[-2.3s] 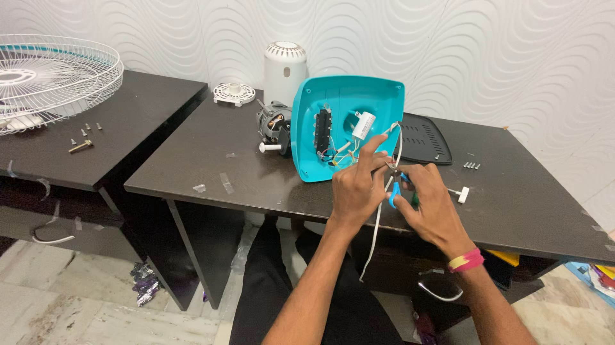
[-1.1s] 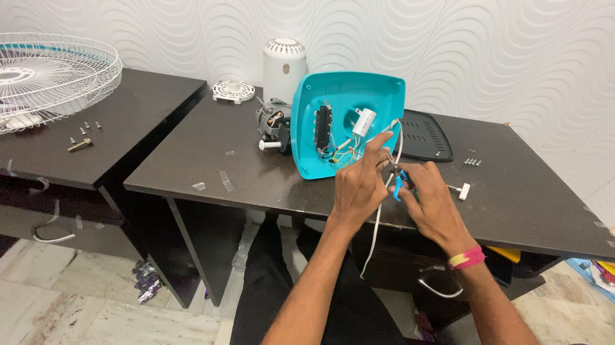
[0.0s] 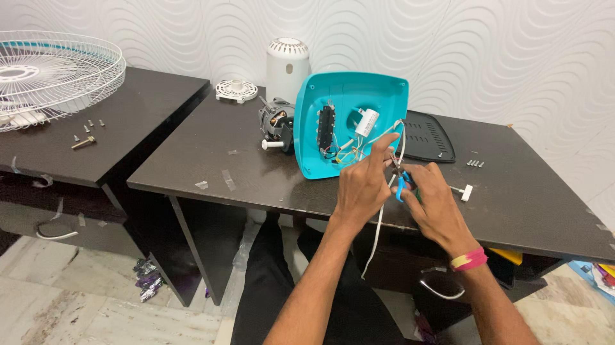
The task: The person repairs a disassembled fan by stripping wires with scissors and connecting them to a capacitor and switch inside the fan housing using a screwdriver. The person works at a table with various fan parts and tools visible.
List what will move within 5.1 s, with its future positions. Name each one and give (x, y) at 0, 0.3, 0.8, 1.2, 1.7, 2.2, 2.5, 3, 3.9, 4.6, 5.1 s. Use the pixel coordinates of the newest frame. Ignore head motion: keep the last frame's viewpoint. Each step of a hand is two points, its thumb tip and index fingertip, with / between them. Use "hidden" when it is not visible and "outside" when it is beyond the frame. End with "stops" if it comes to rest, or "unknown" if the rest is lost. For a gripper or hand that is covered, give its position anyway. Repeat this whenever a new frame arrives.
left hand: (382, 163)/(391, 132) (383, 162)/(389, 134) (384, 160)/(387, 132) (377, 153)/(378, 128) (379, 154)/(379, 127) (383, 157)/(382, 127) (381, 157)/(382, 127) (379, 157)/(384, 129) (383, 154)/(382, 130) stops

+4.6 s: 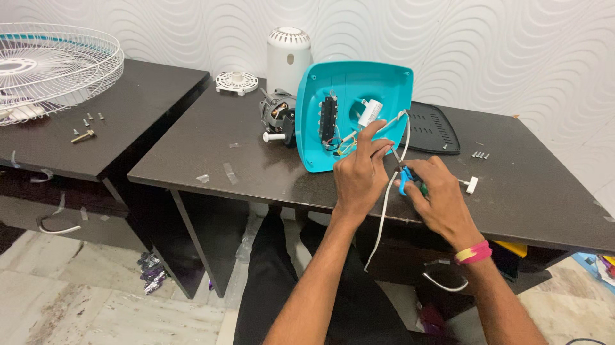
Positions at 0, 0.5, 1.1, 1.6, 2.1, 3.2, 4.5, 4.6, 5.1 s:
blue-handled scissors: (404, 170) (405, 169) (405, 168) (406, 166) (421, 159) (447, 166) (464, 188) stops
left hand: (386, 145)/(380, 121) (387, 147)/(381, 120) (386, 147)/(382, 116) (385, 148)/(382, 118) (385, 148)/(382, 122) (387, 152)/(389, 149) (393, 162)/(398, 145) stops
right hand: (400, 182)/(405, 166) (404, 182)/(405, 165) (404, 181)/(406, 164) (408, 179)/(408, 162) (414, 170)/(430, 165) (445, 173)/(451, 163) (415, 177)/(417, 160) (404, 171)/(404, 158) (401, 165)/(404, 160)

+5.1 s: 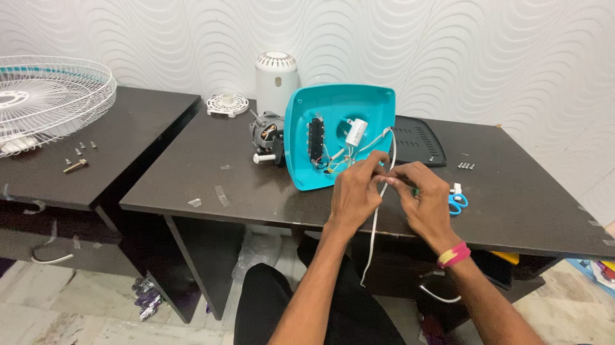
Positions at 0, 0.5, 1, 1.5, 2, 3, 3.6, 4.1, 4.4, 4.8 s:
right hand: (389, 179)/(392, 174) (391, 177)/(393, 175) (397, 171)/(394, 179) (398, 171)/(393, 182) (392, 176)/(395, 169) (396, 170)/(396, 173) (401, 169)/(399, 175) (405, 164)/(400, 165) (390, 177)/(393, 171) (394, 172)/(398, 169)

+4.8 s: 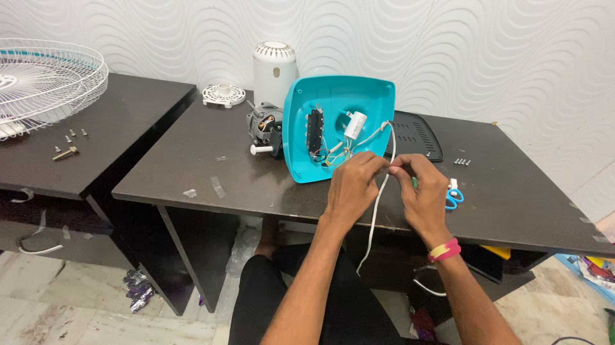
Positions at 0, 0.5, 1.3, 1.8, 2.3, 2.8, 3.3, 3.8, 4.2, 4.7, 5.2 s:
right hand: (393, 166)/(397, 164) (398, 163)/(400, 166) (404, 161)/(402, 177) (403, 166)/(408, 158) (391, 170)/(397, 167) (397, 168)/(400, 169) (424, 160)/(414, 181) (401, 174)/(412, 163) (390, 175)/(395, 167) (401, 169)/(402, 173) (393, 173)/(396, 172)

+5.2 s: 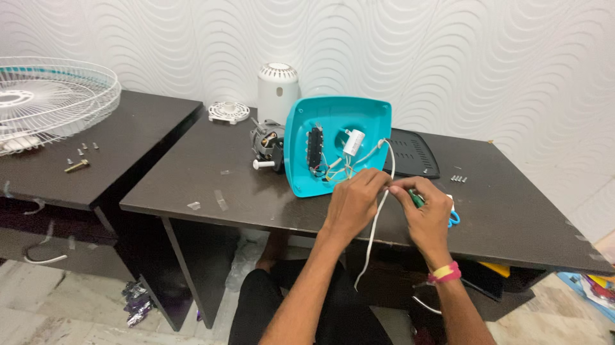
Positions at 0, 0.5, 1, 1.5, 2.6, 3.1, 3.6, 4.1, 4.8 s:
thin red wire: (389, 187) (397, 183) (378, 179) stops
small silver screw: hidden hidden hidden hidden (320, 173) (323, 178) (327, 182) (330, 186) (419, 162)
left hand: (381, 186)/(385, 181) (379, 189)/(391, 176) (285, 174)/(283, 162) (303, 179)/(309, 142) (309, 189)/(312, 159) (310, 187)/(311, 162) (309, 186)/(310, 162) (308, 179)/(310, 160) (306, 184)/(305, 164)
right hand: (392, 186)/(395, 185) (410, 180)/(405, 187) (435, 180)/(422, 187) (324, 200)/(330, 189) (321, 176)/(325, 174) (325, 183)/(323, 175) (344, 185)/(341, 178) (331, 190)/(337, 188) (426, 163)/(418, 161)

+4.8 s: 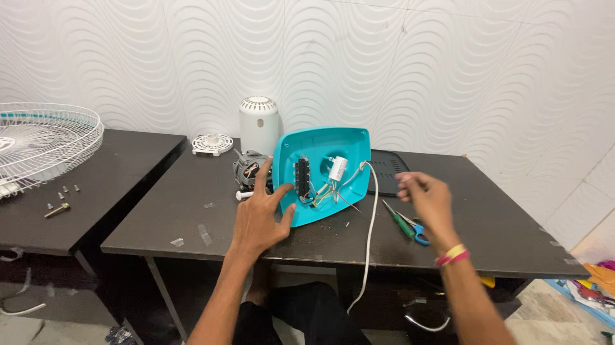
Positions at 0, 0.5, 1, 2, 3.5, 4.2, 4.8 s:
green screwdriver: (399, 219) (399, 219) (399, 219) (399, 219) (372, 183) (376, 186) (379, 186)
small silver screw: (400, 179) (412, 183) (410, 184) hidden hidden hidden hidden
left hand: (292, 208)/(290, 189) (291, 209)/(291, 189) (292, 209)/(291, 189) (284, 197)/(281, 177) (309, 204)/(292, 178) (313, 179)/(284, 166) (312, 189)/(290, 191)
right hand: (406, 180)/(399, 178) (419, 181)/(414, 178) (410, 184)/(413, 180) (414, 195)/(416, 194) (367, 181)/(372, 178) (372, 179)/(374, 182) (374, 179)/(375, 181)

